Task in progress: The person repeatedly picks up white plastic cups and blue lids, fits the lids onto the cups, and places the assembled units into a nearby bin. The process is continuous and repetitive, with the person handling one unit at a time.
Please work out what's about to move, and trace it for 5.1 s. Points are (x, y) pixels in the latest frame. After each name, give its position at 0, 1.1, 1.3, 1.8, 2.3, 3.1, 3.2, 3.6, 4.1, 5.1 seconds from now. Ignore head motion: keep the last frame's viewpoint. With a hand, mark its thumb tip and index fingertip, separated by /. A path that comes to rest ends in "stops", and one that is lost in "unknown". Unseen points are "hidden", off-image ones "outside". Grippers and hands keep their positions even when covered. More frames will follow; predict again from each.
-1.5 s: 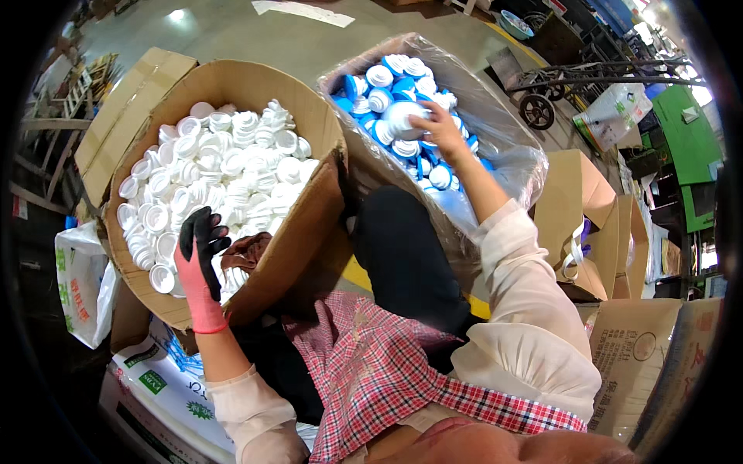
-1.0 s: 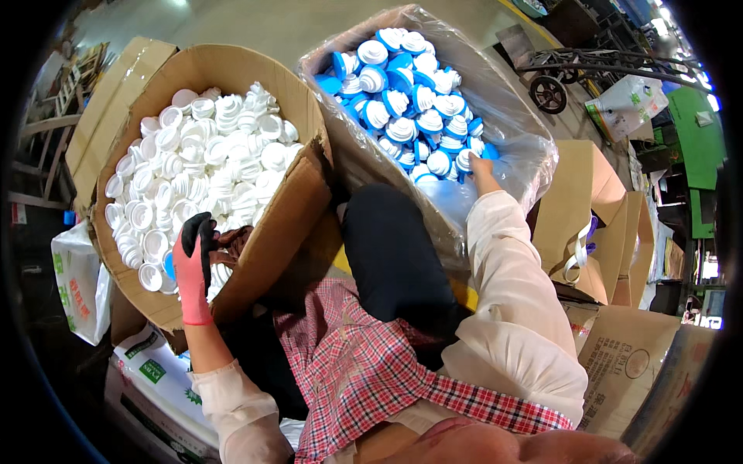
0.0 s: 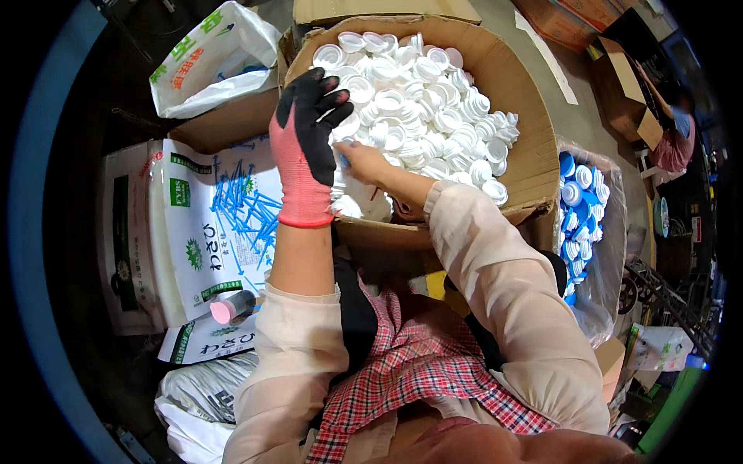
blue lid: (344, 157) (403, 124) (442, 136) (412, 119) (376, 105) (396, 112) (414, 122) (465, 142) (468, 146) (553, 179)
white ribbed plastic cup: hidden hidden hidden hidden hidden (475, 138) (492, 145) (483, 159) (477, 157) (546, 193)
brown cloth: (404, 209) (445, 159) (440, 187) (427, 198) (425, 205) stops
left hand: (308, 87)/(320, 77) (409, 128)/(397, 93) (407, 118)/(431, 128) (395, 115)/(393, 95) (322, 80)/(386, 72) (336, 84)/(407, 79) (356, 88)/(426, 88) (466, 148)/(477, 124) (472, 162)/(471, 125) (462, 165)/(457, 140)
right hand: (347, 169)/(341, 145) (454, 154)/(451, 147) (432, 174)/(433, 162) (438, 184)/(436, 166) (439, 151)/(426, 133) (497, 156)/(486, 113) (514, 170)/(506, 121) (483, 194)/(508, 147) (488, 190)/(503, 150) (549, 209)/(558, 182)

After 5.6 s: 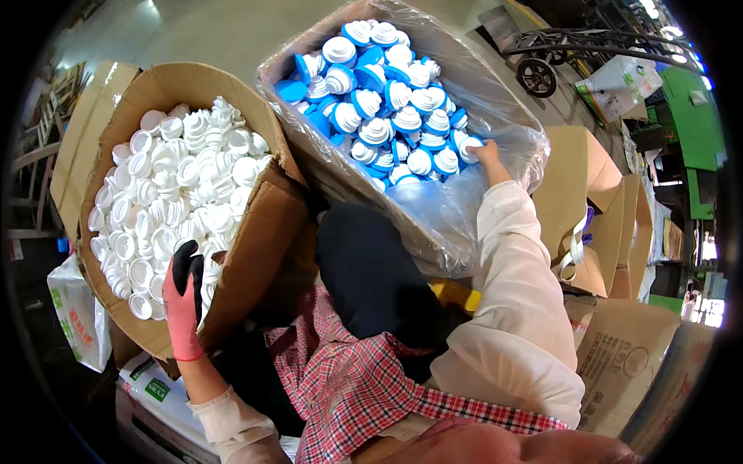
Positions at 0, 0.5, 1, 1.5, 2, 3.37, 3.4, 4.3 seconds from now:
brown cloth: (218, 256) (218, 256) (218, 256) (218, 256) (218, 256) (169, 248) (163, 250) (218, 235)
blue lid: hidden hidden hidden (176, 330) (192, 321) (138, 268) (142, 264) hidden
blue lid: hidden hidden hidden hidden hidden (153, 301) (155, 299) (164, 330)
left hand: (194, 263)/(190, 246) (194, 275)/(192, 258) (116, 361)/(113, 346) (184, 355)/(184, 355) (192, 318)/(182, 318) (132, 274)/(122, 249) (136, 269)/(129, 244) (130, 259)/(135, 259)
right hand: (465, 148)/(482, 143) (474, 149)/(481, 149) (436, 151)/(435, 144) (262, 213)/(262, 207) (243, 230)/(244, 226) (177, 237)/(176, 224) (176, 250)/(173, 236) (218, 235)/(195, 222)

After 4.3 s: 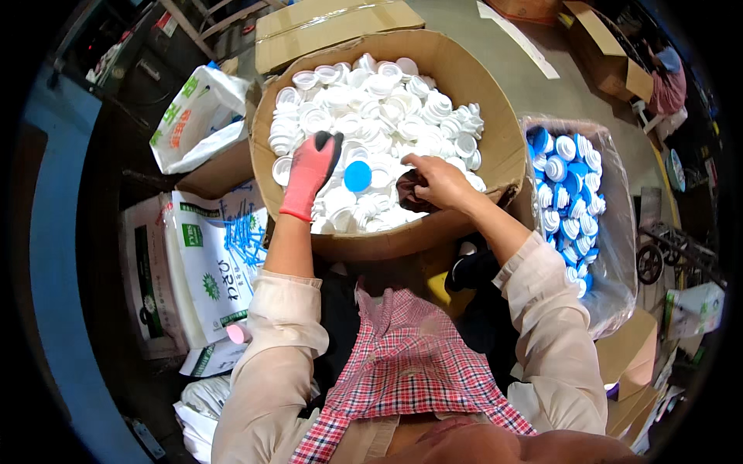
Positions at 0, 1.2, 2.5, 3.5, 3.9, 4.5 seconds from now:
brown cloth: (413, 191) (382, 165) (418, 208) stops
blue lid: hidden (358, 160) (336, 137) (386, 142) (390, 132) (405, 139)
white ribbed plastic cup: hidden hidden (374, 144) (405, 145) (399, 150) (411, 159)
left hand: (335, 139)/(331, 144) (334, 132)/(377, 137) (290, 125)/(344, 109) (383, 136)/(402, 112) (401, 161)/(404, 118) (407, 167)/(403, 135)
right hand: (416, 191)/(406, 167) (391, 184)/(381, 173) (385, 151)/(385, 131) (409, 172)/(410, 126) (414, 159)/(418, 115) (416, 152)/(416, 135)

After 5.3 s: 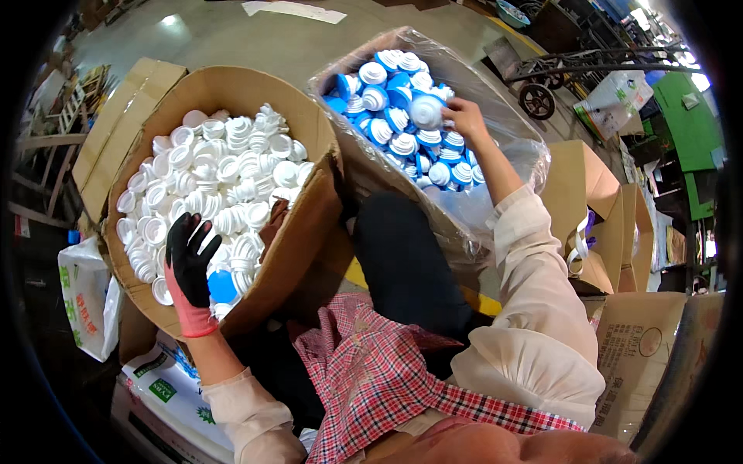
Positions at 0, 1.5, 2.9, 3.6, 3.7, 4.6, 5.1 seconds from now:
blue lid: (223, 287) (215, 283) (152, 265) (119, 299) (122, 298) (150, 258) (145, 264)
white ribbed plastic cup: hidden hidden hidden hidden (213, 233) (188, 233) (183, 239)
left hand: (180, 238)/(187, 217) (126, 264)/(132, 253) (145, 254)/(178, 229) (104, 290)/(115, 238) (108, 289)/(120, 239) (165, 245)/(168, 208) (184, 244)/(166, 209)
right hand: (431, 114)/(429, 111) (228, 269)/(223, 261) (192, 247)/(176, 236) (244, 254)/(246, 246) (212, 239)/(217, 232) (206, 257)/(170, 220) (208, 260)/(168, 224)

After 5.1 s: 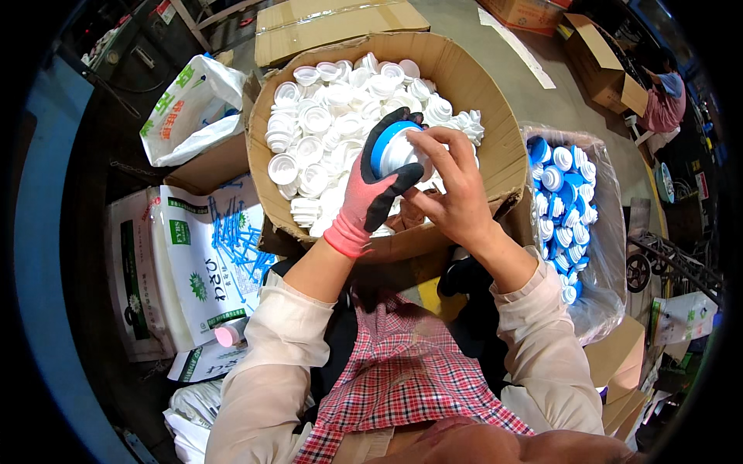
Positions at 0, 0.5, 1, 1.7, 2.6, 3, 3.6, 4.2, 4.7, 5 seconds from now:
blue lid: (387, 144) (388, 140) (585, 239) hidden hidden hidden hidden hidden hidden hidden
white ribbed plastic cup: (405, 157) (397, 159) (585, 244) hidden hidden hidden hidden hidden hidden hidden
assembled white cup with blue lid: hidden hidden hidden (562, 250) (558, 212) (588, 239) (593, 266) (520, 250) stops
left hand: (407, 161)/(403, 120) (395, 158)/(403, 126) (396, 191)/(400, 174) (387, 214)/(392, 196) (387, 221)/(394, 201) stops
right hand: (406, 190)/(415, 136) (402, 180)/(409, 131) (579, 250)/(592, 234) (537, 300)/(540, 298) (556, 222)/(569, 206) (605, 247)/(584, 229) (610, 278)/(593, 248) (514, 263)/(524, 242) (518, 265)/(528, 246) (551, 206)/(568, 198)

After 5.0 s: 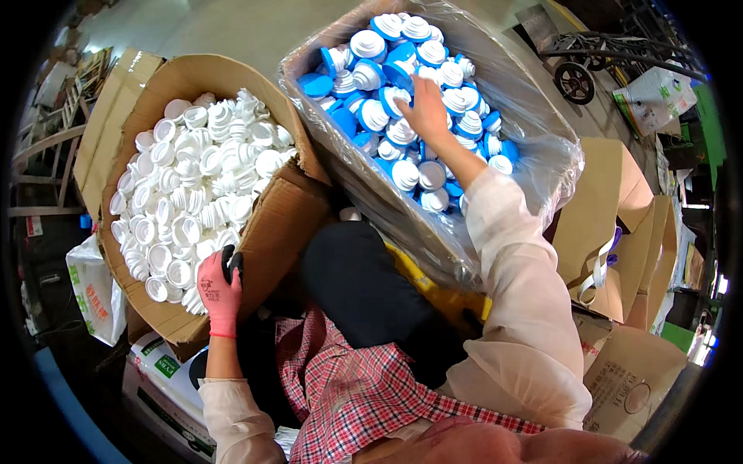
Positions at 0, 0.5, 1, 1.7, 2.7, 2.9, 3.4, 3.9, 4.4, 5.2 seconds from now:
assembled white cup with blue lid: hidden (394, 118) (364, 333) (408, 304) hidden hidden hidden hidden hidden hidden
assembled white cup with blue lid: hidden hidden hidden hidden hidden hidden (486, 142) (501, 130) (497, 148) (489, 158)
left hand: (232, 272)/(223, 252) (230, 271)/(217, 253) (343, 358)/(330, 305) (354, 338)/(344, 300) (215, 253)/(211, 242) (216, 257)/(213, 245) (219, 264)/(213, 253) stops
right hand: (394, 103)/(408, 79) (408, 111)/(408, 95) (390, 322)/(367, 291) (421, 341)/(416, 255) (474, 198)/(474, 193) (495, 218)/(492, 217) (480, 144)/(495, 133) (514, 115)/(501, 111) (529, 129)/(487, 118) (486, 156)/(477, 137)

